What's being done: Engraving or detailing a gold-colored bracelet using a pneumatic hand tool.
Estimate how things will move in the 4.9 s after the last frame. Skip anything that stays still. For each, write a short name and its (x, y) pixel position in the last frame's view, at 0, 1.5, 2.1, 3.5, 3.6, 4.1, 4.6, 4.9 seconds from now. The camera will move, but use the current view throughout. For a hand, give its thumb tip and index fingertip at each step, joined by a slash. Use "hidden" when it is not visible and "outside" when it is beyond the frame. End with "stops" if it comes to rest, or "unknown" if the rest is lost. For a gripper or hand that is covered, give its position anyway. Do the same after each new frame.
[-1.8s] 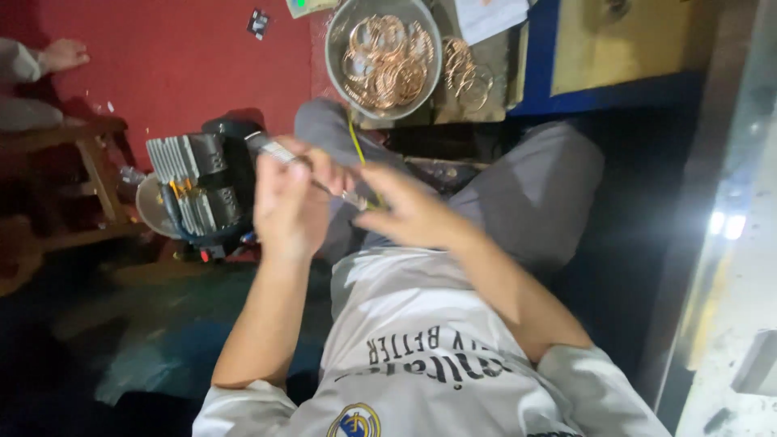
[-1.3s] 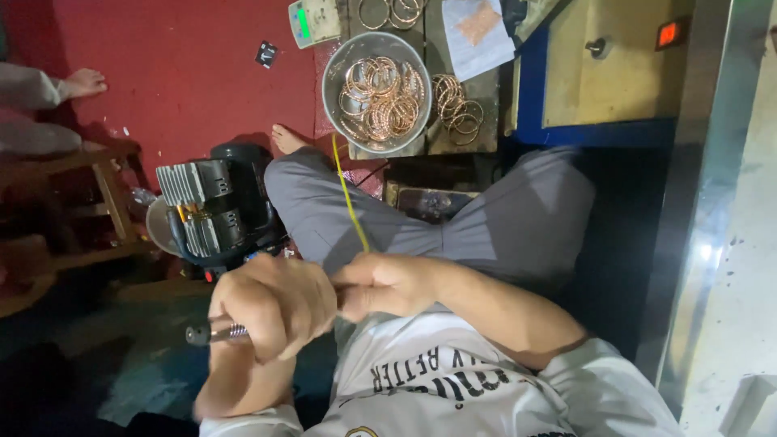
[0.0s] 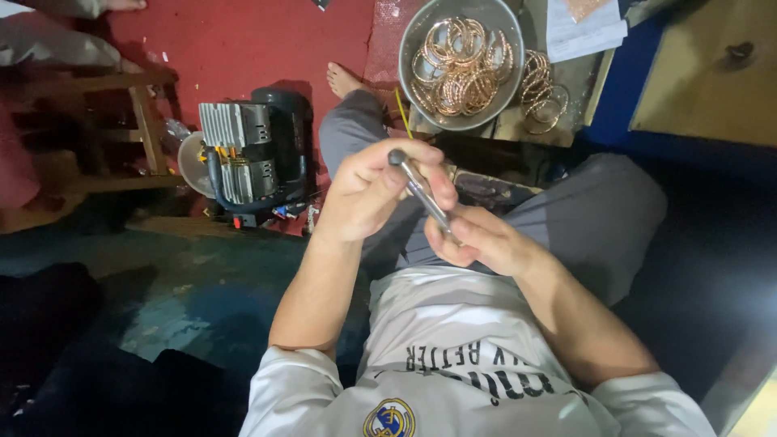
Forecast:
silver pneumatic engraving pen with yellow hose: (421, 194) (446, 169) (427, 183) (419, 182) (421, 186) (453, 228) (450, 223) (432, 235)
left hand: (396, 164)/(435, 150) (253, 218)/(240, 219) (246, 230)/(240, 229) (446, 225)/(469, 203) (453, 223)/(477, 211) (464, 260)/(496, 251) (460, 265)/(485, 218) (424, 229)/(437, 249)
right hand: (454, 219)/(433, 244) (448, 196)/(446, 219) (432, 201)/(435, 231) (461, 216)/(473, 250) (457, 220)/(464, 253) (478, 252)/(461, 281) (469, 252)/(463, 256) (471, 262)/(484, 288)

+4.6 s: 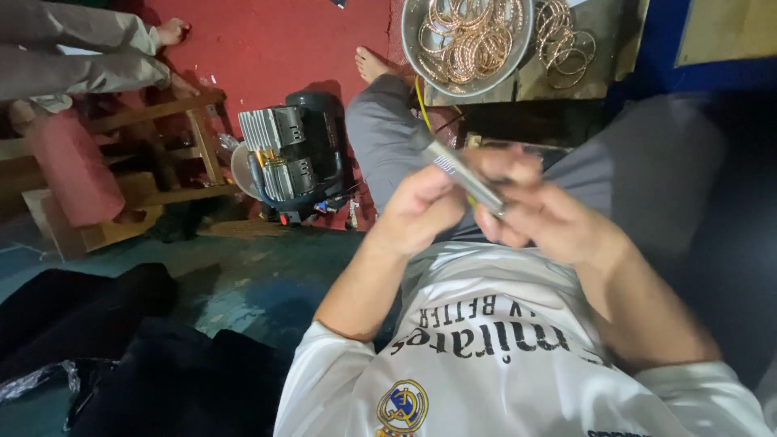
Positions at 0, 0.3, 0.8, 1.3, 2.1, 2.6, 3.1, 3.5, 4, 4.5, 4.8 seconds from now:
silver pneumatic engraving pen with yellow hose: (461, 174) (438, 185) (435, 189) (496, 173) (486, 182) (480, 176) (480, 177) (480, 183) (478, 179) (481, 180) (463, 172)
left hand: (472, 214)/(496, 160) (416, 169)/(441, 196) (439, 177)/(422, 211) (490, 202)/(519, 179) (480, 199)/(495, 158) (473, 190)/(486, 152) (471, 181)/(493, 161) (472, 187)/(496, 172) (241, 183)/outside (234, 184)/(306, 1) (460, 176)/(473, 139)
right hand: (488, 205)/(484, 211) (489, 214)/(507, 242) (469, 222)/(479, 243) (533, 199)/(531, 226) (528, 195)/(498, 228) (513, 191)/(474, 181) (524, 187)/(496, 220) (519, 193)/(498, 227) (509, 192)/(489, 212) (509, 185)/(487, 187) (506, 177)/(496, 179)

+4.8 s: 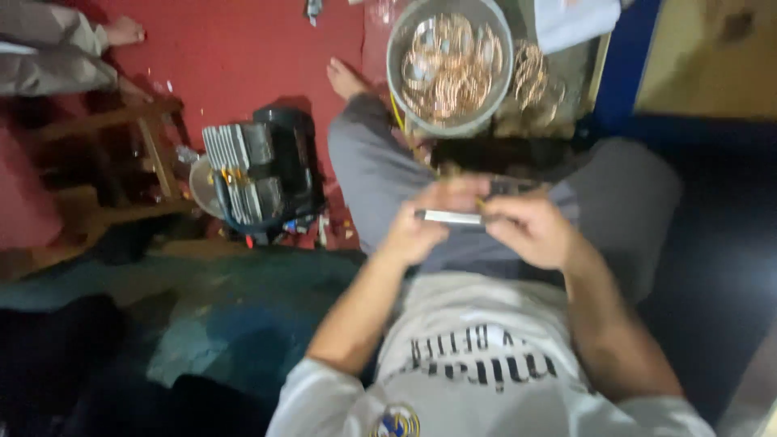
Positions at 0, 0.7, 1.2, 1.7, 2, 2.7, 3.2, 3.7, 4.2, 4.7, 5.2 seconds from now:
silver pneumatic engraving pen with yellow hose: (455, 218) (501, 166) (515, 158) (514, 166) (538, 165) outside outside outside hidden outside (733, 387)
gold-colored patterned bracelet: hidden outside outside (408, 6) (329, 44) (490, 262) (492, 335) (481, 312) (492, 181) (376, 177) (410, 166)
left hand: (457, 228)/(469, 191) (425, 114)/(423, 90) (394, 7)/(399, 3) (407, 28)/(411, 20) (332, 69)/(332, 70) (476, 260)/(477, 234) (497, 374)/(498, 302) (510, 327)/(488, 278) (494, 213)/(504, 174) (364, 180)/(370, 163) (425, 163)/(412, 145)
right hand: (494, 221)/(484, 222) (546, 155)/(525, 158) (542, 156)/(513, 157) (538, 161)/(511, 166) (542, 158)/(531, 158) (756, 340)/(710, 292) outside/(661, 428) outside unknown

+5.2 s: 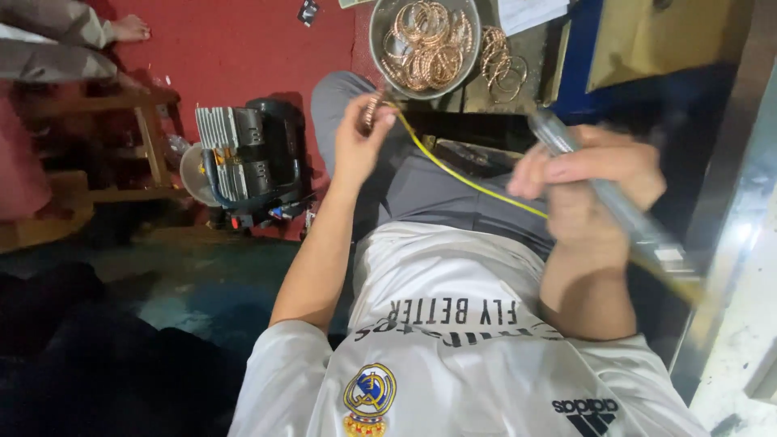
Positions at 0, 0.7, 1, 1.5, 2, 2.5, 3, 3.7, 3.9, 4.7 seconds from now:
silver pneumatic engraving pen with yellow hose: (603, 192) (545, 186) (604, 174) (640, 242) (637, 254) (625, 259) (634, 280) (601, 254) (609, 263) (585, 241)
gold-colored patterned bracelet: (373, 110) (425, 115) (446, 121) (457, 154) (474, 146) stops
left hand: (389, 116)/(378, 100) (430, 117)/(431, 96) (472, 164)/(469, 124) (489, 209)/(490, 155) (480, 205)/(480, 174) (493, 211)/(483, 173) stops
right hand: (553, 193)/(534, 175) (488, 176)/(465, 160) (572, 193)/(536, 178) (603, 241)/(558, 233) (563, 280)/(600, 227) (585, 249)/(553, 222) (587, 271)/(547, 278) (575, 254)/(575, 232) (560, 243)/(560, 232) (572, 258)/(561, 217)

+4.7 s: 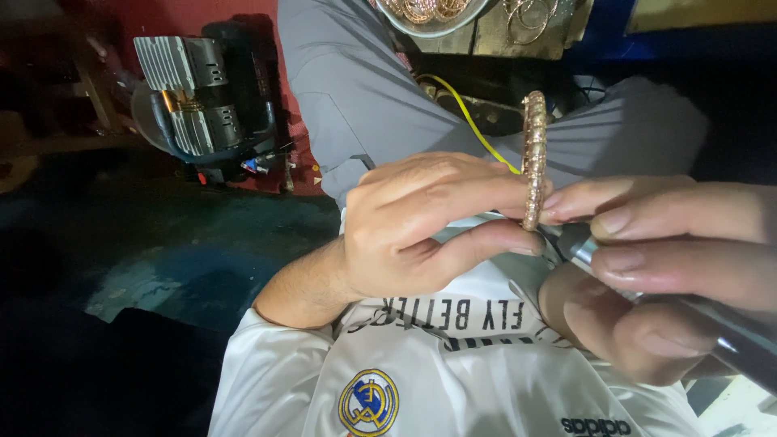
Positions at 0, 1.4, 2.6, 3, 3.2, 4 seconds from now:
silver pneumatic engraving pen with yellow hose: (671, 303) (680, 239) (722, 272) (712, 268) (712, 282) (704, 318)
gold-colored patterned bracelet: (534, 160) (490, 107) (504, 111) (504, 115) (516, 122) (549, 161)
left hand: (537, 239)/(532, 201) (495, 159)/(493, 127) (505, 173)/(500, 136) (508, 176)/(509, 139) (522, 185)/(520, 153) (548, 235)/(551, 202)
right hand: (648, 324)/(635, 259) (643, 220)/(596, 172) (652, 242)/(600, 187) (662, 243)/(608, 186) (670, 255)/(616, 206) (695, 336)/(631, 254)

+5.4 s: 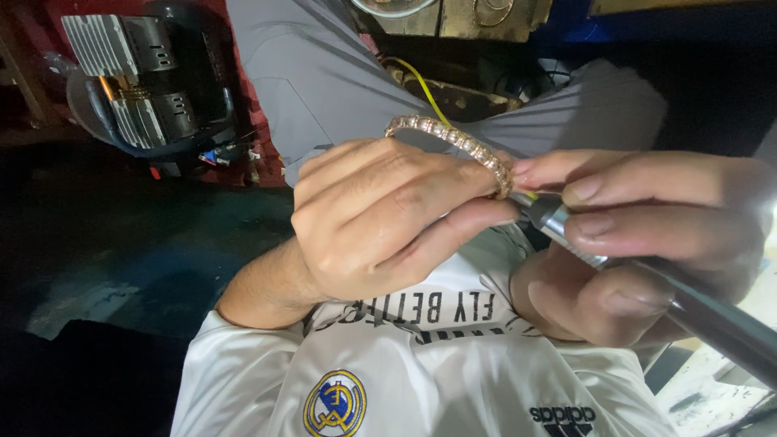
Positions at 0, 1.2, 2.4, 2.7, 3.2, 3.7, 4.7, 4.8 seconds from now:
silver pneumatic engraving pen with yellow hose: (649, 277) (641, 270) (641, 282) (639, 282) (639, 288) stops
gold-colored patterned bracelet: (453, 148) (441, 150) (474, 131) (475, 130) (477, 129) (488, 132) (466, 149) (460, 151)
left hand: (515, 208)/(492, 176) (509, 191)/(484, 171) (507, 211)/(490, 184) (502, 201)/(490, 188) (502, 206)/(487, 185) (496, 217)/(490, 184) (501, 223)/(489, 181) (502, 224)/(489, 184)
right hand: (645, 293)/(600, 228) (629, 270)/(588, 217) (548, 276)/(591, 241) (542, 283)/(590, 242) (584, 259)/(589, 224) (551, 257)/(592, 245) (562, 287)/(585, 244) (578, 288)/(583, 243)

